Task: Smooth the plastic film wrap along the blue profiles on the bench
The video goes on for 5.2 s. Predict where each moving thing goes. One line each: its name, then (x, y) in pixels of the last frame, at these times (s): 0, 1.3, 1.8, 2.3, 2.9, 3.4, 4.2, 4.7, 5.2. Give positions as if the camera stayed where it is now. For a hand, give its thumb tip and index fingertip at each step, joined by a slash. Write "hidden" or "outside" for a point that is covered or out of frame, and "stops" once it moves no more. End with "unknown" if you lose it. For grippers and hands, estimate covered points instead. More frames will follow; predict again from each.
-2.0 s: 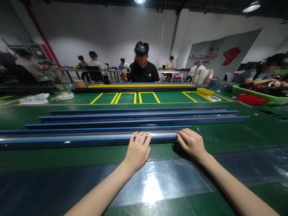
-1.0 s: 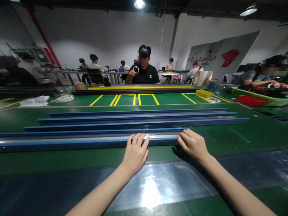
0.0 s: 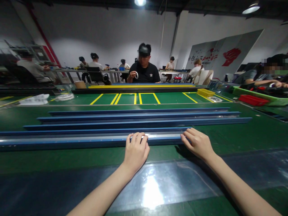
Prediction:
left hand: (146, 142)/(147, 139) (152, 147)/(155, 140) (153, 152)/(161, 142) (152, 151)/(158, 141) (153, 148)/(156, 138) (153, 149)/(156, 139) (153, 150)/(158, 140) stops
right hand: (183, 135)/(186, 140) (173, 143)/(170, 139) (177, 139)/(174, 138) (184, 132)/(188, 139) (178, 137)/(180, 141) (173, 144)/(168, 139) (174, 142)/(171, 140) (191, 128)/(189, 128) (191, 130)/(195, 136)

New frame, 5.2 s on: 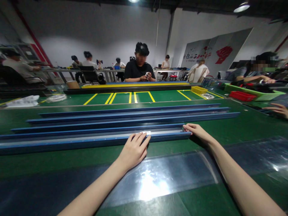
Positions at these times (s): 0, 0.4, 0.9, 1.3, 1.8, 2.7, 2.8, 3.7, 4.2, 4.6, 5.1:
long blue channel profile with clear film: (95, 139) (97, 139) (103, 138) stops
left hand: (146, 147)/(151, 138) (150, 141)/(151, 136) (160, 139)/(160, 134) (159, 138)/(160, 132) (158, 138)/(158, 132) (158, 138)/(157, 136) stops

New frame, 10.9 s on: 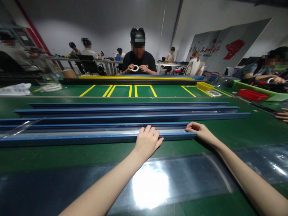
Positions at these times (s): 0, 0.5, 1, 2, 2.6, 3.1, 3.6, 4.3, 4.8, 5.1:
long blue channel profile with clear film: (99, 134) (98, 134) (95, 135) (89, 134) (98, 133) stops
right hand: (186, 129)/(187, 130) (188, 125)/(188, 129) (192, 123)/(193, 129) (170, 124)/(172, 131) (188, 121)/(190, 130) stops

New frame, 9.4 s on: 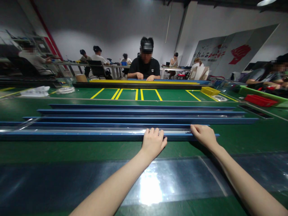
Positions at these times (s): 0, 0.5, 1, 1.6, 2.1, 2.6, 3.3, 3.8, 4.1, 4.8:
long blue channel profile with clear film: (110, 133) (110, 133) (109, 133) (110, 133) (119, 132) stops
right hand: (191, 126)/(193, 135) (190, 126)/(192, 134) (176, 126)/(181, 134) (171, 126)/(174, 132) (190, 124)/(194, 133) (189, 127)/(192, 135) (187, 130)/(186, 131) stops

